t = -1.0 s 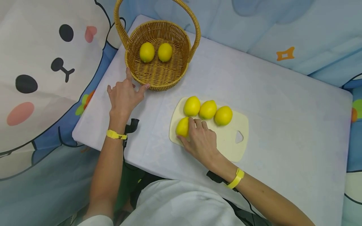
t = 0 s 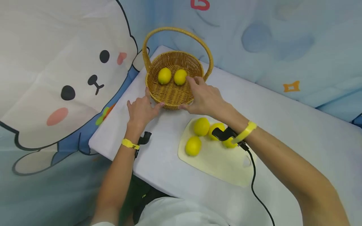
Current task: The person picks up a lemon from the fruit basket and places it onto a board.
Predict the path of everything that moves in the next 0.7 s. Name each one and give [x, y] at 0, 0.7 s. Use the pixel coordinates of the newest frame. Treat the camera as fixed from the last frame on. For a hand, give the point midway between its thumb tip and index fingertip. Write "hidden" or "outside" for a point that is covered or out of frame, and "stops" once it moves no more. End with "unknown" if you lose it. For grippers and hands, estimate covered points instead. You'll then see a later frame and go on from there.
right hand: [193, 93] [187, 73]

